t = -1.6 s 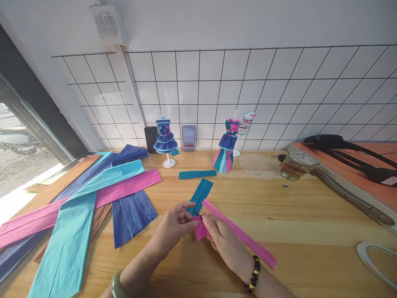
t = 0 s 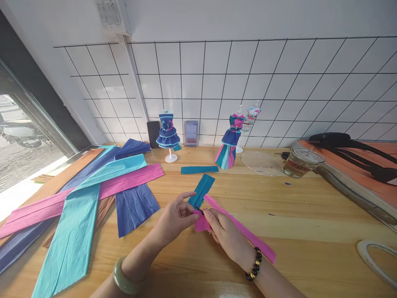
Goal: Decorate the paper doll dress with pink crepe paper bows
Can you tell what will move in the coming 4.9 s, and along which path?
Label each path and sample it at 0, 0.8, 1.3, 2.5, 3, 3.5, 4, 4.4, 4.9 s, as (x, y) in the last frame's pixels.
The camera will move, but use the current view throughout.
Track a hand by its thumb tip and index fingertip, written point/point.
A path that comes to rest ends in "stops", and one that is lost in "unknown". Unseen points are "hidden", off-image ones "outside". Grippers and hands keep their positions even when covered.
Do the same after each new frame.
small pink crepe paper piece: (201, 222) (199, 222) (198, 222) (196, 222) (196, 224) (196, 223) (195, 221) stops

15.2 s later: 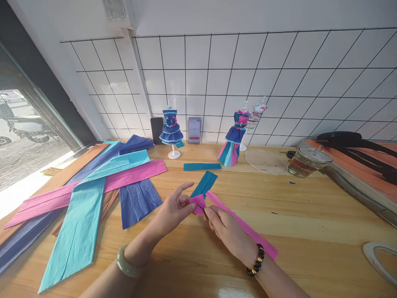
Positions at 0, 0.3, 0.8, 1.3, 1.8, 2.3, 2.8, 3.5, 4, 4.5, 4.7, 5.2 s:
small pink crepe paper piece: (198, 204) (198, 203) (197, 205) (198, 205) (198, 205) (199, 208) (199, 211) (199, 214) stops
left hand: (197, 204)/(194, 185) (199, 206)/(194, 185) (200, 206)/(195, 185) (200, 206)/(196, 185) (201, 207)/(196, 186) (202, 212)/(199, 187) (201, 210)/(198, 188) (203, 211)/(199, 190) stops

